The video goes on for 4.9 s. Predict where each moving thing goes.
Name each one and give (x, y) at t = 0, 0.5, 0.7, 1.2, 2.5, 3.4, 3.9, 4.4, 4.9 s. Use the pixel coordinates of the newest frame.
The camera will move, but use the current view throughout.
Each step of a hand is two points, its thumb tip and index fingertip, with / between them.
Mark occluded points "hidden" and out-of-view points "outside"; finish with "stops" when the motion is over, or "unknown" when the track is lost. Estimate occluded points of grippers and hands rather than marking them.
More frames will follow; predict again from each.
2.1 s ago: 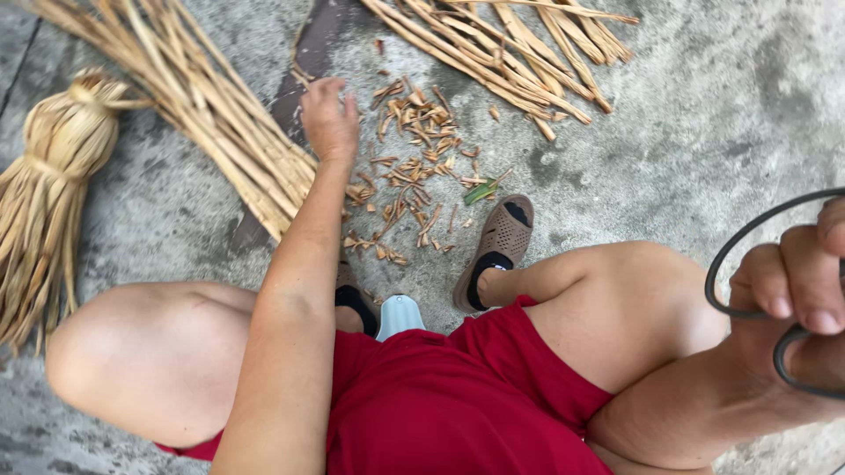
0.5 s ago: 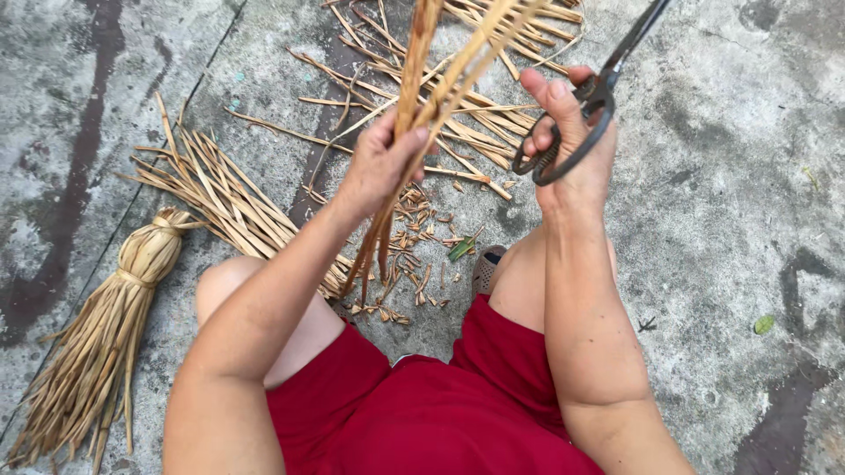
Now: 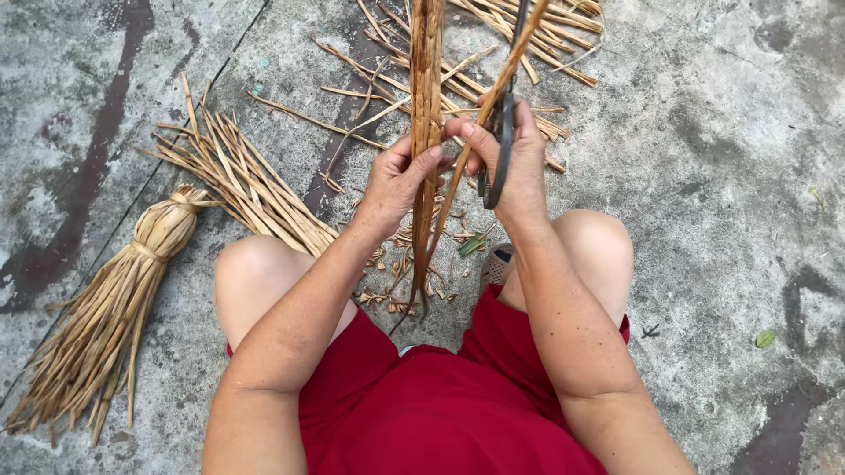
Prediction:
black metal scissors: (504, 106) (473, 100) (458, 108) (470, 117) (480, 117) (414, 159) (404, 162) (402, 159) (433, 138)
small bunch of dried brown stalks: (426, 139) (432, 168) (423, 157) (394, 163) (402, 188) (371, 179) (370, 184) (368, 185) (377, 190)
left hand: (438, 151)/(446, 131) (444, 179)/(455, 172) (417, 165)/(419, 122) (386, 130)/(396, 119) (419, 169)/(421, 157) (371, 143)/(373, 121) (365, 142)/(371, 135) (366, 139)/(370, 134) (380, 146)/(384, 141)
right hand: (468, 121)/(487, 99) (435, 141)/(460, 100) (422, 154)/(445, 110) (427, 142)/(452, 109) (434, 148)/(466, 110) (386, 210)/(417, 137) (372, 210)/(405, 140) (369, 204)/(402, 144) (390, 176)/(411, 146)

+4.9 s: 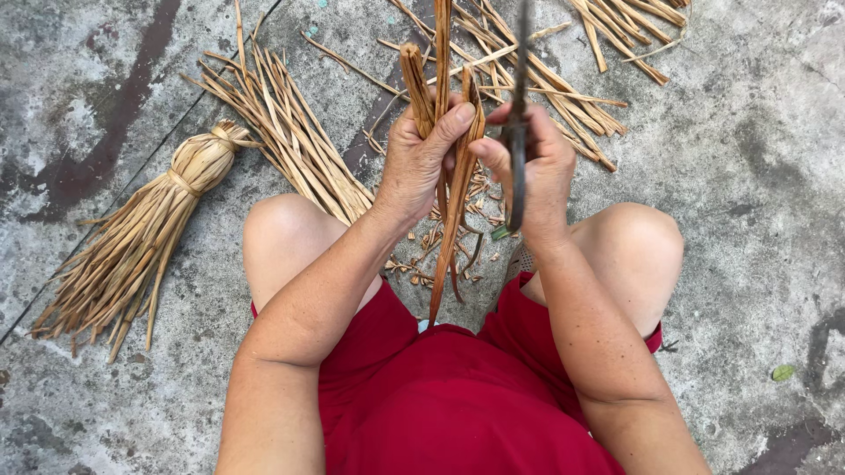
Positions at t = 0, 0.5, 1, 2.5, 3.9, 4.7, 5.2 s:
black metal scissors: (519, 112) (559, 103) (609, 102) (483, 135) (479, 142) (485, 131) (535, 120)
small bunch of dried brown stalks: (448, 158) (469, 153) (490, 172) (430, 157) (438, 164) (437, 164) (452, 175)
left hand: (462, 112)/(463, 107) (487, 130)/(492, 119) (516, 168)/(520, 153) (457, 129)/(452, 104) (446, 118)/(451, 112) (455, 120)/(460, 121) (480, 132)/(479, 109)
right hand: (465, 145)/(492, 117) (504, 124)/(531, 96) (537, 109)/(579, 72) (442, 177)/(482, 117) (434, 181)/(473, 129) (451, 163)/(476, 140) (475, 143)/(507, 113)

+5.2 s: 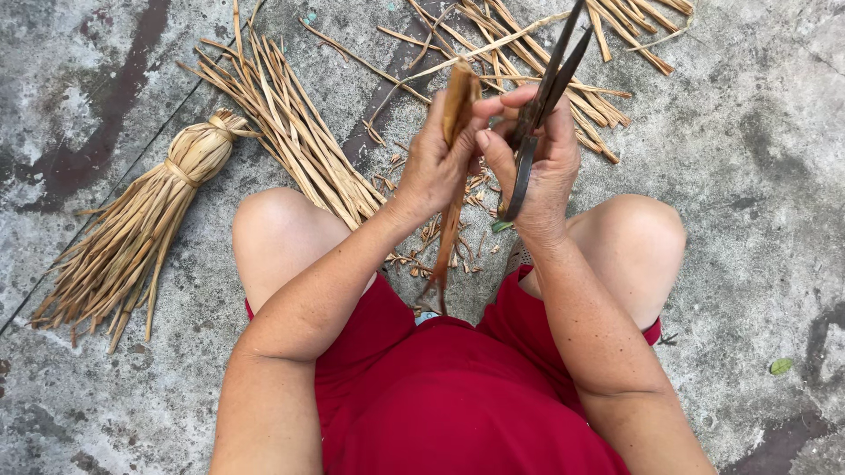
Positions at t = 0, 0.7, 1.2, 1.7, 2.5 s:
black metal scissors: (539, 108) (565, 93) (563, 99) (494, 121) (481, 129)
small bunch of dried brown stalks: (453, 165) (452, 175) (452, 174) (440, 151) (442, 158)
left hand: (483, 121)/(481, 98) (453, 99)/(465, 101) (497, 148)/(495, 135) (440, 97)/(443, 88) (449, 99)/(450, 99)
right hand: (477, 132)/(510, 101) (503, 127)/(528, 87) (497, 122)/(535, 89) (448, 170)/(495, 103) (443, 163)/(473, 123)

